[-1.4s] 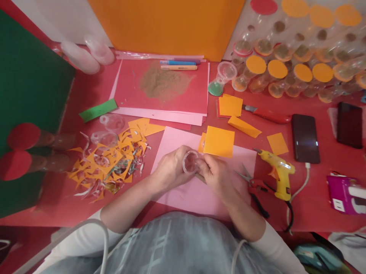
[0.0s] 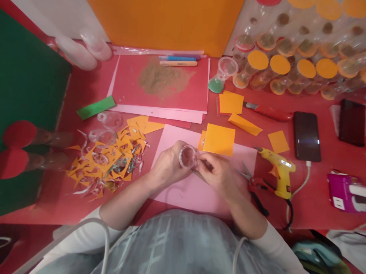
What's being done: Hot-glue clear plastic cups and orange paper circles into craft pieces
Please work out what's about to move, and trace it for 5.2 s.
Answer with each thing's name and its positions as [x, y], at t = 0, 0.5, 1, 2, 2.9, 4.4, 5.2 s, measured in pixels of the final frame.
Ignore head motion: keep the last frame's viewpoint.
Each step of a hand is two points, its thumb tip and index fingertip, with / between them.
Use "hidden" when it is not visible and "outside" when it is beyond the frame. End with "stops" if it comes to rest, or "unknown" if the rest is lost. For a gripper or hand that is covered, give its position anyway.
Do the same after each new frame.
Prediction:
right hand: [200, 161]/[196, 165] [198, 161]/[195, 164] [200, 162]/[196, 166] [201, 163]/[201, 170] [197, 161]/[196, 165] [190, 162]/[197, 168] [195, 156]/[195, 170]

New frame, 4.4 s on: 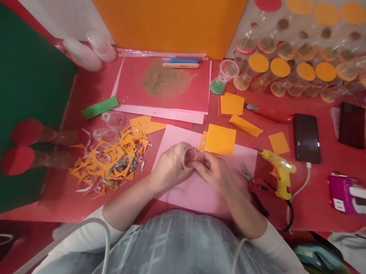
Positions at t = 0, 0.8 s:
right hand: [191, 161]/[198, 167] [196, 156]/[196, 169]

